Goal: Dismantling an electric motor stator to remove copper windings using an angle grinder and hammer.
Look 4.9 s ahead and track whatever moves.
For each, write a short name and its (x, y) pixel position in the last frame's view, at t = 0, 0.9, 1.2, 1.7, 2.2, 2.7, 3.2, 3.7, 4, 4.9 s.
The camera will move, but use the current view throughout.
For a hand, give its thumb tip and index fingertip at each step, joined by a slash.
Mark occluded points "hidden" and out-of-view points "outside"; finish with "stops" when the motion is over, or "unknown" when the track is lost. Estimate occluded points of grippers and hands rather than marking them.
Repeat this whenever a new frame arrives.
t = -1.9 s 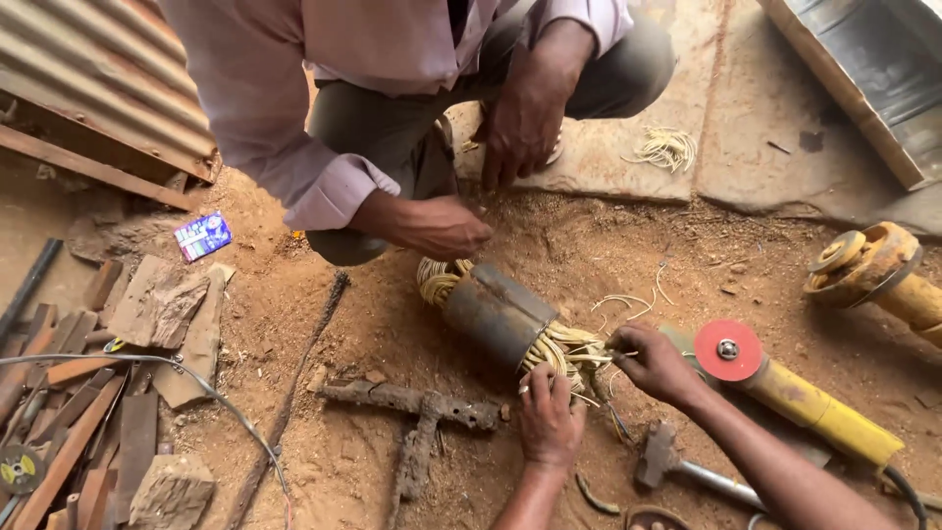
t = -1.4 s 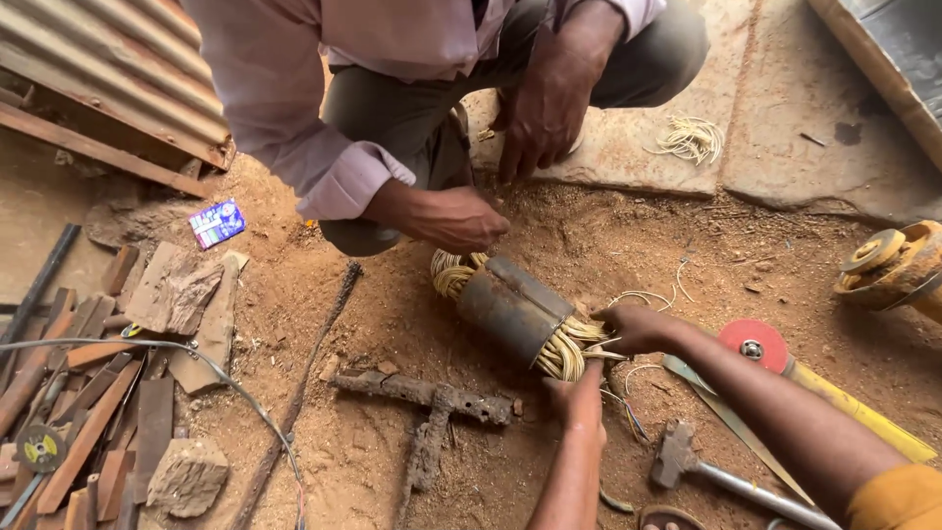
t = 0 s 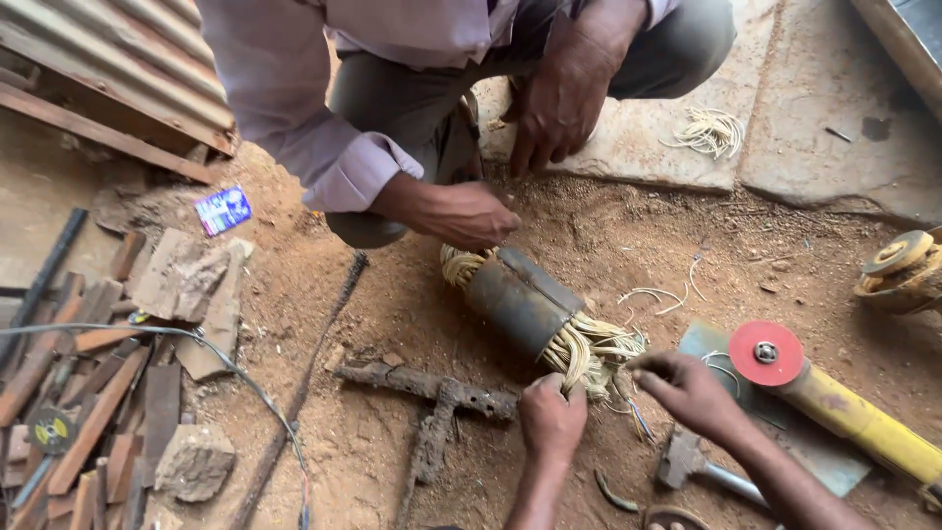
cylindrical motor stator with cream wire windings: (527, 305) (557, 245) (562, 237) (545, 258) (552, 250) (550, 244) (556, 253) (565, 253) (571, 253) (585, 263)
left hand: (575, 378)/(568, 390) (615, 314)/(614, 277) (617, 326)/(609, 293) (609, 346)/(584, 320) (620, 333)/(614, 315) (619, 338)/(611, 309) (602, 349)/(603, 342) (613, 333)/(622, 321) (616, 346)/(629, 324) (603, 349)/(607, 356)
right hand: (641, 378)/(633, 368) (663, 289)/(663, 298) (655, 309)/(654, 311) (625, 319)/(602, 300) (638, 269)/(638, 267) (643, 304)/(659, 278) (647, 298)/(644, 299) (644, 318)/(634, 317) (638, 343)/(635, 346) (630, 308)/(633, 320)

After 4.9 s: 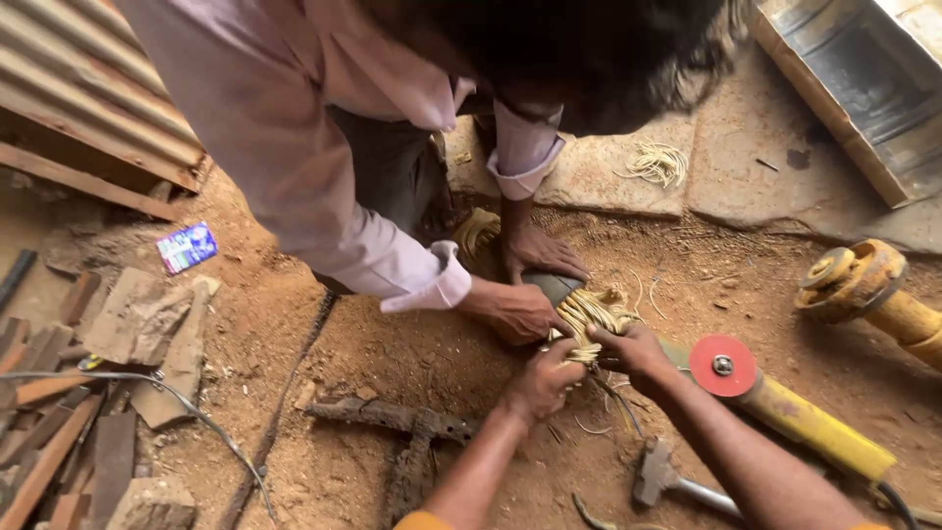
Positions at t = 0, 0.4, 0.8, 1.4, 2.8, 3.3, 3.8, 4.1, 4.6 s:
cylindrical motor stator with cream wire windings: (545, 286) (544, 283) (550, 278) (541, 284) (553, 279) (555, 271) (555, 269) (552, 268) (546, 260)
left hand: (570, 365)/(574, 372) (556, 360)/(568, 342) (577, 386)/(582, 394) (728, 360)/(675, 297) (573, 341)/(573, 326) (571, 338)/(569, 332) (585, 330)/(578, 329) (583, 326)/(553, 331) (581, 317)/(560, 322)
right hand: (592, 323)/(597, 334) (599, 325)/(596, 334) (627, 343)/(616, 340) (694, 295)/(660, 291) (601, 358)/(585, 346) (588, 333)/(587, 336) (600, 314)/(598, 316) (601, 317)/(596, 319) (599, 305)/(599, 306)

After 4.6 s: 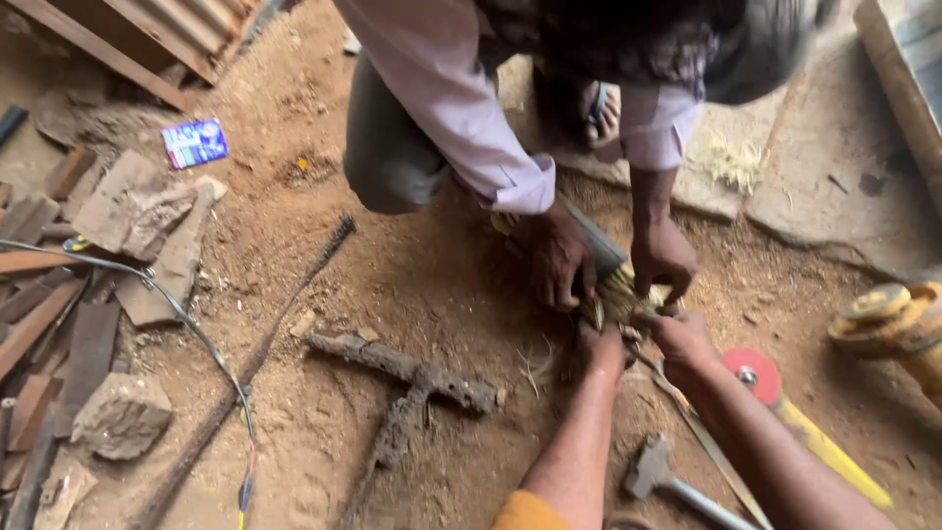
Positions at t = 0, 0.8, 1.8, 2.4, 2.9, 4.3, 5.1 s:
cylindrical motor stator with cream wire windings: (592, 253) (598, 251) (602, 250) (593, 260) (607, 265) (611, 264) (625, 286)
left hand: (614, 318)/(589, 318) (629, 326)/(619, 333) (587, 314)/(596, 330) (579, 347)/(570, 328) (620, 353)/(607, 318) (654, 348)/(662, 348) (658, 356)/(668, 348)
right hand: (638, 310)/(637, 311) (650, 306)/(644, 309) (639, 357)/(641, 323) (610, 347)/(610, 338) (661, 346)/(658, 352) (750, 469)/(741, 454) outside/(805, 521)

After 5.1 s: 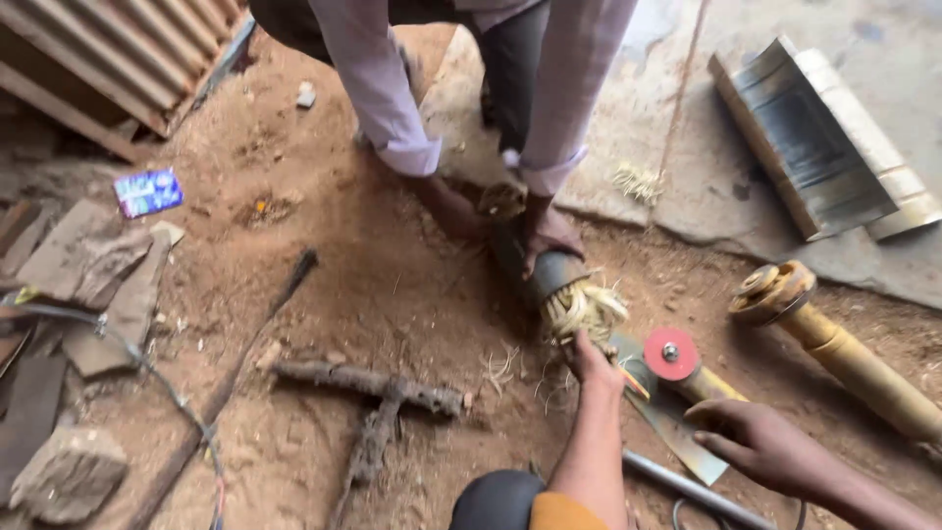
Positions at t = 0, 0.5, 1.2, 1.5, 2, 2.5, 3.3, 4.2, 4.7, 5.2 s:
cylindrical motor stator with cream wire windings: (546, 268) (530, 262) (531, 266) (524, 270) (533, 271) (538, 269) (537, 261) (536, 236) (524, 249) (516, 238)
left hand: (577, 322)/(584, 316) (571, 330)/(576, 328) (574, 350)/(584, 354) (572, 363)/(579, 367) (569, 378)/(560, 381) (597, 375)/(596, 373) (559, 330)/(582, 326) (551, 302)/(566, 310) (535, 301)/(560, 326) (561, 305)/(572, 319)
right hand: (696, 430)/(690, 409) (588, 336)/(571, 326) (590, 338)/(582, 330) (584, 341)/(575, 330) (612, 345)/(599, 337) (571, 354)/(571, 335) (594, 332)/(586, 324) (575, 300)/(577, 311) (573, 304)/(582, 311) (556, 287)/(569, 302)

